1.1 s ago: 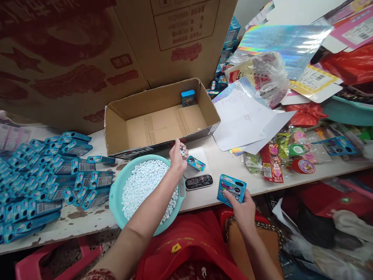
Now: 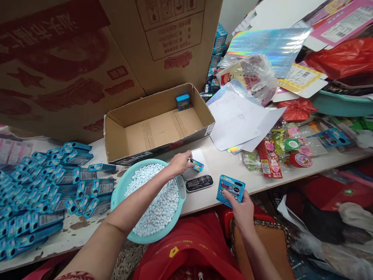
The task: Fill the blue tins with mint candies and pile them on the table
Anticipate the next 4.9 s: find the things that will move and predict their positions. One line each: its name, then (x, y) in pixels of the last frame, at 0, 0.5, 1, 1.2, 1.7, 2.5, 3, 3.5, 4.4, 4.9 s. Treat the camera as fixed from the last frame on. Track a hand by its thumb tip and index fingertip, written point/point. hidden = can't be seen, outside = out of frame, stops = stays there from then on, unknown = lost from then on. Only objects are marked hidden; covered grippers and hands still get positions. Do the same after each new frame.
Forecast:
blue mint tin: (197, 166) (197, 166) (197, 166) (197, 166) (197, 166) (197, 166) (184, 160) (82, 247) hidden hidden
blue mint tin: (231, 191) (230, 189) (232, 190) (232, 190) (230, 192) (229, 189) (221, 186) (195, 185) (143, 217) (179, 205)
handful of white mint candies: hidden hidden (174, 159) (168, 167) hidden hidden hidden hidden hidden hidden
left hand: (193, 165)/(191, 160) (194, 166)/(193, 160) (182, 147)/(178, 152) (173, 158)/(172, 156) (186, 164)/(185, 165) (189, 157)/(190, 156) (179, 166)/(179, 165) (76, 252)/(78, 254) (145, 222)/(148, 205) (144, 193)/(140, 189)
right hand: (225, 190)/(230, 189) (224, 188)/(230, 186) (226, 188)/(231, 187) (226, 189)/(231, 188) (224, 190)/(230, 188) (224, 189)/(229, 186) (215, 189)/(223, 182) (199, 170)/(190, 171) (142, 207)/(140, 201) (180, 199)/(179, 196)

